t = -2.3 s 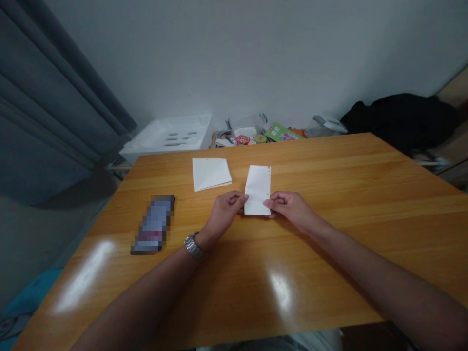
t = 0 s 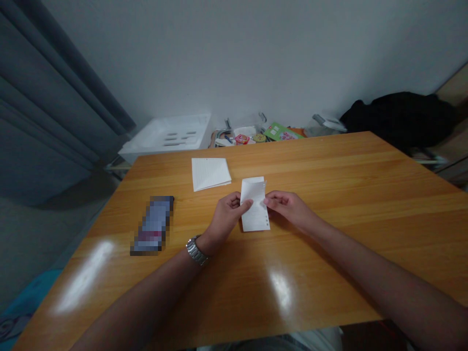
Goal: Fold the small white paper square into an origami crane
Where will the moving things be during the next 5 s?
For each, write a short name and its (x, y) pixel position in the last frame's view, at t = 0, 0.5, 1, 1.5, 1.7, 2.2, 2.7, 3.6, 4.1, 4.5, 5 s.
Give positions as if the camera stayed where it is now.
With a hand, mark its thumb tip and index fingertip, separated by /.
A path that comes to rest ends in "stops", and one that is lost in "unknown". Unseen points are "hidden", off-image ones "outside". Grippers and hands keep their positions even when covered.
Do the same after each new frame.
small white lined paper with punched holes: (254, 204) (258, 208) (259, 207) (258, 207) (259, 207) (256, 212) (256, 216) (256, 210) (256, 226) (265, 217) (276, 219)
left hand: (253, 201)/(251, 203) (257, 205)/(256, 204) (250, 198)/(251, 202) (249, 197)/(250, 203) (249, 198)/(248, 205) (246, 194)/(247, 198) (244, 191)/(243, 197) (248, 196)/(247, 202) (256, 206)/(255, 211) (255, 211)/(259, 206) (260, 222)/(266, 215)
right hand: (264, 202)/(264, 206) (265, 198)/(266, 204) (266, 197)/(267, 203) (266, 198)/(266, 203) (267, 197)/(266, 201) (265, 202)/(264, 206) (263, 205)/(263, 211) (264, 200)/(266, 206) (264, 202)/(264, 204) (271, 197)/(269, 199) (270, 197)/(266, 197)

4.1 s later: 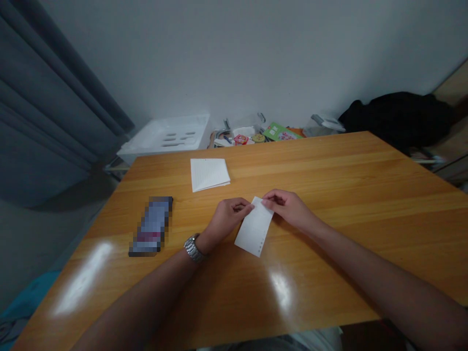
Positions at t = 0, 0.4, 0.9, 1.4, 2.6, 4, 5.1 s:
small white lined paper with punched holes: (255, 226) (264, 218) (275, 220) (259, 193) stops
left hand: (255, 207)/(254, 212) (254, 211)/(258, 207) (259, 222)/(265, 215) (257, 219)/(255, 203) (254, 219)/(254, 205) (261, 220)/(260, 207) (259, 219)/(261, 207)
right hand: (263, 202)/(263, 204) (270, 197)/(268, 199) (269, 197)/(265, 197) (262, 211)/(255, 200) (283, 213)/(275, 203) (278, 215)/(270, 204) (291, 206)/(287, 206)

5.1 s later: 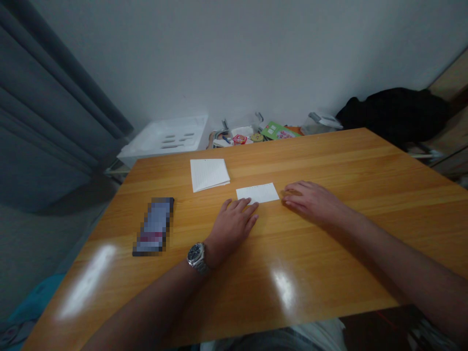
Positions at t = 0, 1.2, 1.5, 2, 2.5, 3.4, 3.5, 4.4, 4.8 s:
left hand: (257, 216)/(259, 205) (237, 218)/(237, 212) (255, 222)/(259, 204) (256, 219)/(259, 205) (242, 215)/(244, 208) (258, 213)/(260, 203) (262, 215)/(265, 201) (260, 228)/(255, 208) (257, 222)/(257, 207)
right hand: (287, 203)/(284, 203) (275, 216)/(267, 203) (271, 218)/(262, 203) (278, 207)/(269, 202) (283, 204)/(275, 196) (275, 202)/(271, 203) (274, 202)/(271, 204) (275, 211)/(263, 200) (273, 216)/(261, 203)

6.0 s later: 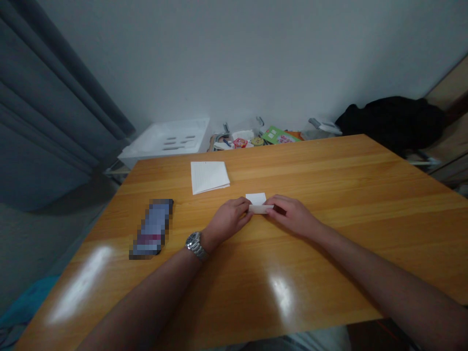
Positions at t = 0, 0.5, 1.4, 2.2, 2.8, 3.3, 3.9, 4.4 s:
small white lined paper with punched holes: (257, 204) (257, 206) (258, 207) (264, 213) (264, 213) (264, 213) (265, 213) (262, 216)
left hand: (253, 213)/(254, 212) (253, 210)/(252, 197) (252, 211)/(251, 199) (256, 209)/(255, 205) (254, 205)/(254, 203) (254, 205)/(253, 203) (254, 204)/(252, 206) (254, 205)/(253, 207)

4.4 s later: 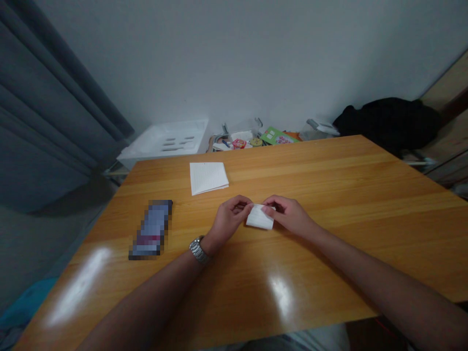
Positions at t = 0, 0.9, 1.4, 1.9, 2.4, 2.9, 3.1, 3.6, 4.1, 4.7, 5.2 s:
small white lined paper with punched holes: (260, 216) (264, 211) (264, 210) (266, 205) (266, 207) (267, 204) stops
left hand: (253, 205)/(252, 208) (255, 206)/(254, 210) (255, 205)/(253, 209) (255, 205)/(253, 208) (255, 207)/(252, 214) (258, 207)/(256, 211) (257, 207)/(256, 214) (256, 206)/(253, 213) (260, 209)/(257, 216) (261, 210)/(259, 214) (262, 211)/(257, 217)
right hand: (265, 209)/(263, 210) (268, 205)/(267, 209) (268, 203)/(267, 208) (272, 199)/(271, 203) (271, 200)/(270, 204) (273, 198)/(271, 201) stops

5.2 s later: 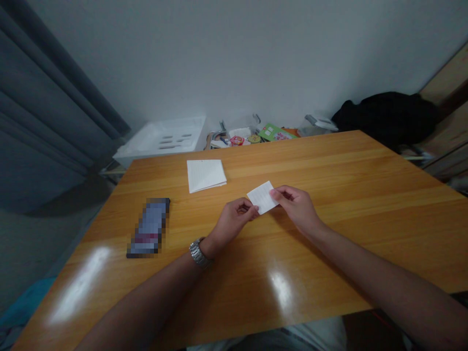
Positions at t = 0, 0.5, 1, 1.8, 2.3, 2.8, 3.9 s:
small white lined paper with punched holes: (263, 198) (265, 195) (263, 197) (258, 204) stops
left hand: (260, 207)/(255, 214) (263, 210)/(262, 212) (262, 211)/(258, 219) (249, 202)/(248, 203) (249, 209)/(247, 209) (251, 216)/(248, 209) (253, 218)/(250, 214)
right hand: (272, 192)/(271, 197) (274, 190)/(272, 195) (273, 192)/(271, 197) (269, 197)/(266, 185) (262, 217)/(251, 204) (260, 213)/(249, 204) (262, 206)/(254, 196)

